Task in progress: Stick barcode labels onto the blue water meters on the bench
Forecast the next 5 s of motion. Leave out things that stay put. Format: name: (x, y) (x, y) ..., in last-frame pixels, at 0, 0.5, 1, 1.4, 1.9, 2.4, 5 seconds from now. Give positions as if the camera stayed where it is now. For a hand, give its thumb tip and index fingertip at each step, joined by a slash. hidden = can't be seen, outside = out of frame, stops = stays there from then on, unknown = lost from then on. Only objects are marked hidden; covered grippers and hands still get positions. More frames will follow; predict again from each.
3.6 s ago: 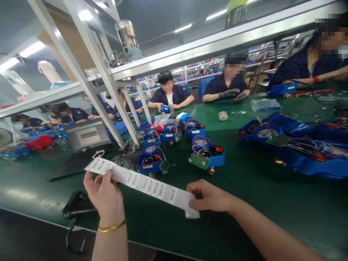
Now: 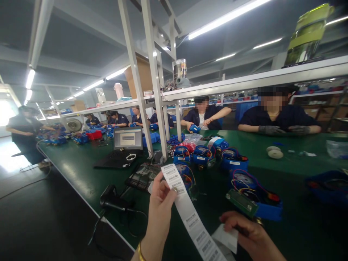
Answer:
long barcode label strip: (196, 228) (200, 238) (205, 257) (205, 257) (205, 257) (205, 257) hidden
short barcode label strip: (154, 188) (154, 188) (156, 185) (170, 195) (196, 220) (194, 218) (208, 182)
left hand: (175, 189)/(165, 172) (180, 213)/(179, 205) (157, 191)/(155, 186) (168, 197)/(168, 196) (195, 213)/(193, 208) (182, 203)/(178, 195) (233, 218)/(215, 189)
right hand: (227, 228)/(227, 234) (226, 238)/(215, 234) (226, 233)/(213, 223) (228, 228)/(217, 216) (218, 234)/(207, 216) (219, 236)/(211, 220) (296, 213)/(284, 205)

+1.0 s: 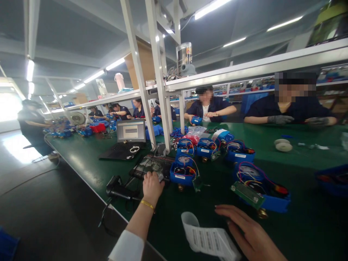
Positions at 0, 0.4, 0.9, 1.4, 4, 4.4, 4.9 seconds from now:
short barcode label strip: (159, 176) (173, 185) (200, 210) (198, 208) (212, 173) (216, 172) (222, 169)
single barcode label: hidden hidden hidden hidden (287, 202) (284, 203) (271, 198)
blue water meter with circuit board: (259, 188) (259, 188) (259, 188) (259, 188) (259, 188) (259, 188) (257, 180)
left hand: (160, 182)/(158, 177) (171, 187)/(171, 186) (198, 203)/(196, 198) (185, 193)/(181, 185) (236, 208)/(218, 180) (237, 198)/(223, 180) (242, 185)/(229, 179)
right hand: (229, 222)/(215, 212) (231, 218)/(220, 205) (221, 223)/(211, 206) (223, 225)/(215, 210) (304, 204)/(290, 196) (301, 203)/(292, 205) (289, 202)/(280, 204)

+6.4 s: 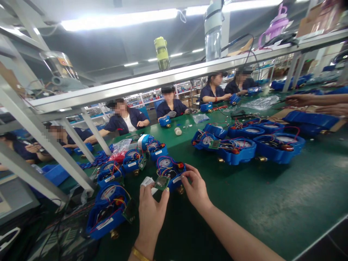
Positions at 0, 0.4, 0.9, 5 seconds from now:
single barcode label: (177, 179) (177, 179) (176, 181) (155, 181)
blue water meter with circuit board: (170, 173) (170, 173) (170, 174) (148, 176)
blue water meter with circuit board: (237, 150) (237, 150) (237, 150) (193, 159)
right hand: (184, 176)/(182, 179) (179, 179)/(181, 180) (181, 176)/(185, 167) (208, 162)/(205, 162)

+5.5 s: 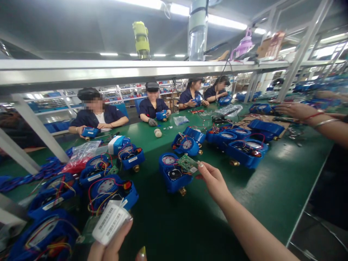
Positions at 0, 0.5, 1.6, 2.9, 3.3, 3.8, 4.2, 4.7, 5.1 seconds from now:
short barcode label strip: hidden (117, 220) (131, 226) (117, 248) (117, 249) (128, 240) (134, 240) (137, 240) (142, 248)
right hand: (198, 163)/(193, 172) (195, 172)/(192, 173) (142, 237)/(137, 219) outside/(134, 255) outside/(137, 258) (144, 257)/(139, 239) (146, 252)/(137, 229) (145, 251)/(138, 227) (145, 247)/(141, 231)

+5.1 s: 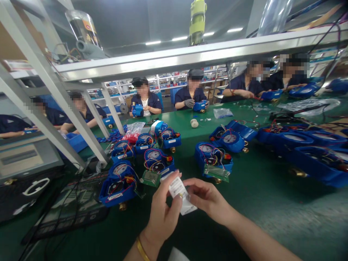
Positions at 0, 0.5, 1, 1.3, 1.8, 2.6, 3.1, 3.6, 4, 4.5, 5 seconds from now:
long barcode label strip: (178, 255) (178, 255) (178, 255) (178, 255) (193, 245) (197, 198) (205, 211) (202, 219) (188, 206) (186, 215) (194, 231)
short barcode label strip: (182, 196) (174, 195) (164, 178) (174, 191) (174, 195) (170, 183) (176, 187) hidden hidden hidden hidden
left hand: (176, 193)/(176, 173) (170, 186)/(179, 181) (170, 185)/(176, 178) (186, 193)/(187, 192) (191, 211)/(190, 207) (182, 190)/(177, 191) (187, 198)/(184, 207) (199, 212)/(199, 221) (183, 189)/(188, 198) (181, 184)/(187, 191) (173, 179)/(178, 185)
right hand: (187, 194)/(180, 187) (182, 219)/(184, 216) outside/(184, 244) (194, 207)/(193, 203) (205, 240)/(202, 228) (188, 178)/(188, 182) (201, 196)/(193, 191) (195, 190)/(190, 188) (219, 208)/(213, 212) (194, 233)/(198, 241) outside

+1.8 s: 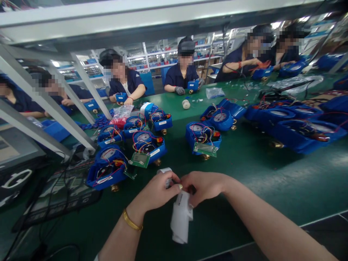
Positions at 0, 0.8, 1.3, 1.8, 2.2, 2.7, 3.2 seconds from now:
long barcode label strip: (182, 215) (186, 175) (193, 186) (189, 194) (176, 183) (175, 191) (182, 205)
short barcode label strip: (165, 175) (160, 164) (166, 168) hidden hidden hidden hidden
left hand: (180, 187)/(180, 184) (172, 169)/(167, 171) (176, 176)/(174, 185) (187, 188)/(187, 195) (172, 169)/(178, 176) (170, 164)/(177, 171) (162, 160)/(168, 165)
right hand: (193, 209)/(190, 200) (177, 158)/(177, 162) (189, 174)/(183, 169) (184, 169)/(180, 167) (206, 182)/(200, 186) (183, 205)/(186, 211) (201, 238)/(201, 235)

